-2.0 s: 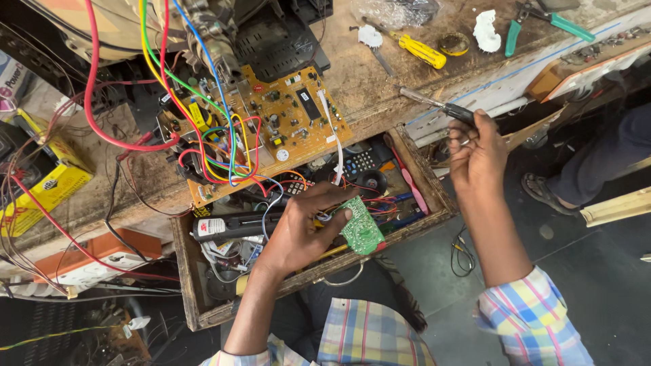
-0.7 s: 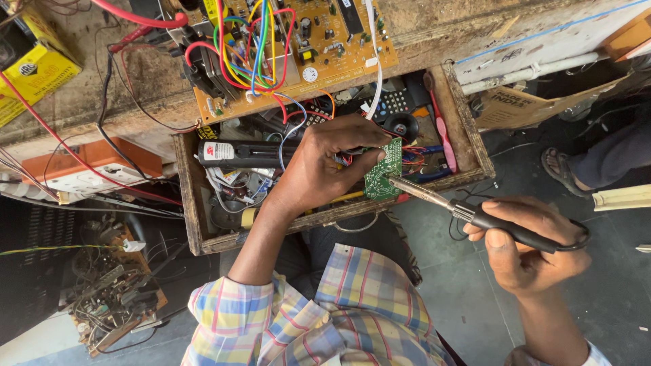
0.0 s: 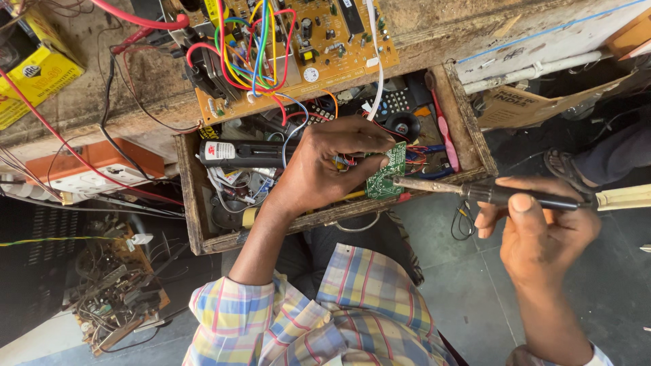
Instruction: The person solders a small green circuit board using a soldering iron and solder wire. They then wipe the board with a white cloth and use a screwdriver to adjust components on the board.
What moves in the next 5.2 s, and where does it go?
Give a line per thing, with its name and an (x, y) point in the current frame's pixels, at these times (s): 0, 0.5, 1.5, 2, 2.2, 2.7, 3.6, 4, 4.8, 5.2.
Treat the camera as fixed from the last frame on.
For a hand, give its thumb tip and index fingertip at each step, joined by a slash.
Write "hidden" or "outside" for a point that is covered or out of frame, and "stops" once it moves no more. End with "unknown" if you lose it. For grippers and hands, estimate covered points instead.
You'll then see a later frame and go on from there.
black-handled soldering iron: (484, 193) (484, 197) (479, 187) (475, 185) (477, 185) (478, 184) (532, 98) (547, 43) outside (509, 181)
left hand: (383, 163)/(392, 144) (381, 159)/(388, 139) (383, 165)/(392, 146) (384, 163)/(389, 143) (382, 162)/(388, 144) (382, 164)/(388, 145) (380, 158)/(384, 140) (379, 159)/(385, 141) (378, 154)/(382, 136) (372, 146)/(379, 129)
right hand: (516, 198)/(503, 191) (515, 204)/(503, 193) (513, 185)/(498, 183) (510, 183)/(496, 183) (513, 182)/(496, 181) (513, 181)/(496, 183) (580, 106)/(564, 104) (598, 55)/(582, 57) outside (544, 174)/(538, 164)

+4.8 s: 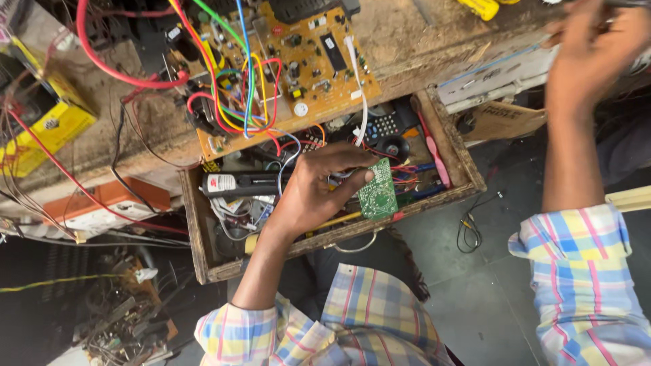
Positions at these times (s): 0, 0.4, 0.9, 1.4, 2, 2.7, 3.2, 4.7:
black-handled soldering iron: (616, 3) (496, 194) (463, 224) (462, 220) (469, 205) (468, 203) (467, 200) (515, 71)
right hand: (591, 2)/(576, 21) (526, 186)/(522, 177) (483, 228)/(481, 206) (482, 225)/(479, 205) (496, 203)/(486, 200) (495, 202)/(484, 198) (494, 196)/(485, 195) (557, 81)/(543, 82)

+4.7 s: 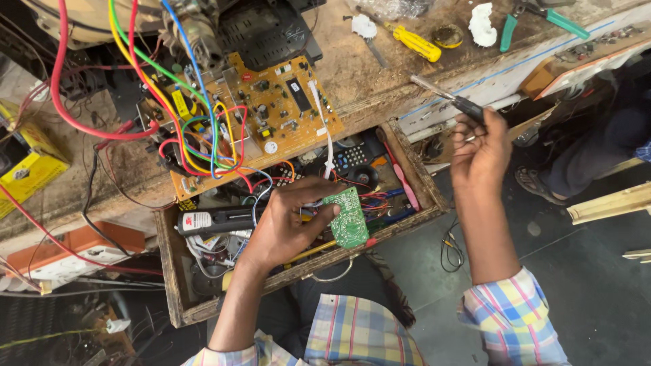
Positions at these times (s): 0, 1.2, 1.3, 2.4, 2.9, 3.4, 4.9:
black-handled soldering iron: (458, 103) (433, 249) (432, 249) (448, 221) (455, 101) (630, 34) outside
small green and tan circuit board: (347, 219) (340, 219) (340, 220) (341, 220) (343, 221) (333, 228) (316, 229)
left hand: (336, 211)/(344, 186) (332, 210)/(338, 188) (330, 211)/(337, 188) (332, 217)/(338, 191) (329, 231)/(342, 189) (315, 240)/(321, 197) (301, 243)/(299, 214)
right hand: (492, 110)/(482, 111) (446, 251)/(442, 234) (446, 253)/(444, 236) (474, 213)/(461, 211) (487, 110)/(475, 112) outside/(645, 46) (387, 26)/(357, 13)

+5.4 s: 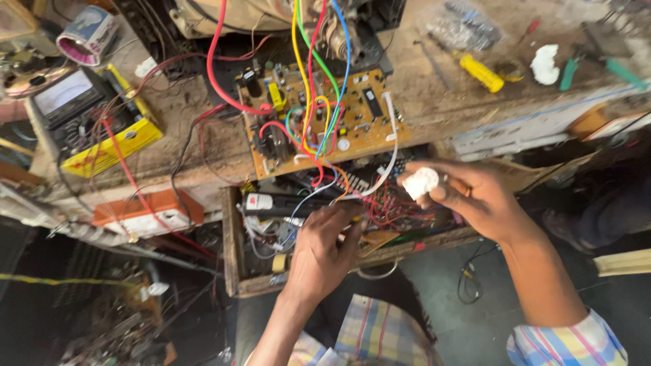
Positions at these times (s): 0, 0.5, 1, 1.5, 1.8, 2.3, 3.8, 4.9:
small green and tan circuit board: (374, 241) (373, 242) (359, 244) (357, 245) (363, 249) (356, 250) (365, 252) (347, 258)
white plastic socket: (420, 183) (397, 226) (394, 232) (393, 233) (386, 236) (397, 237) (411, 238) (368, 257)
left hand: (362, 221)/(362, 208) (386, 233)/(386, 219) (378, 231)/(381, 216) (380, 232)/(381, 222) (378, 229)/(373, 225) (371, 232)/(382, 223) (342, 274)/(349, 251) (350, 278)/(336, 242)
right hand: (430, 193)/(413, 166) (416, 234)/(390, 206) (406, 235)/(381, 214) (407, 237)/(379, 218) (398, 240)/(380, 218) (416, 233)/(376, 227) (422, 242)/(404, 225) (373, 255)/(366, 237)

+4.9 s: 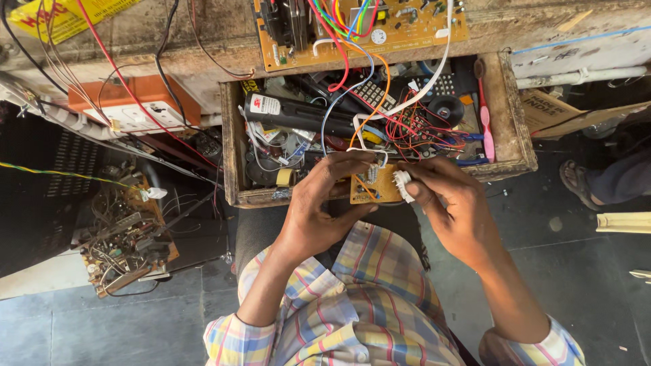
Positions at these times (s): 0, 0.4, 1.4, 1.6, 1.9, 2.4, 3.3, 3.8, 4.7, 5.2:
white plastic socket: (404, 186) (401, 186) (394, 188) (393, 186) (392, 185) (395, 187) (397, 190) (393, 193) (385, 199) (378, 197)
right hand: (406, 186)/(401, 164) (403, 187)/(400, 164) (394, 198)/(396, 174) (395, 197)/(395, 173) (394, 196)/(395, 172) (395, 200)/(395, 171) (394, 204)/(395, 176) (391, 207)/(394, 177) (389, 215)/(392, 189) (399, 218)/(387, 192)

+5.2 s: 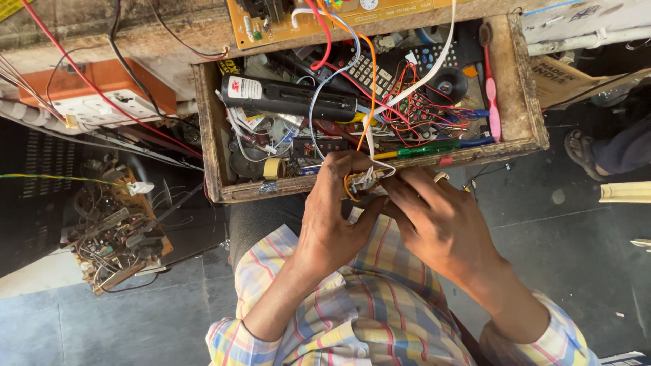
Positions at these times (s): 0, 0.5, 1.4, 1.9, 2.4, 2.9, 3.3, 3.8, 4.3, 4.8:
small green and tan circuit board: (367, 179) (368, 182) (367, 184) (368, 183) (368, 185) (370, 184) (373, 180) (378, 177) (382, 180) (385, 181)
white plastic socket: (377, 188) (376, 190) (377, 191) (378, 189) (377, 192) (381, 193) (383, 191) (385, 188) (396, 189) (397, 189)
right hand: (401, 209)/(387, 182) (394, 205)/(385, 183) (398, 208)/(388, 184) (397, 206)/(389, 182) (393, 209)/(386, 184) (392, 203)/(390, 182) (390, 202)/(395, 182) (389, 201)/(399, 181) (392, 199)/(405, 175) (392, 200)/(404, 177)

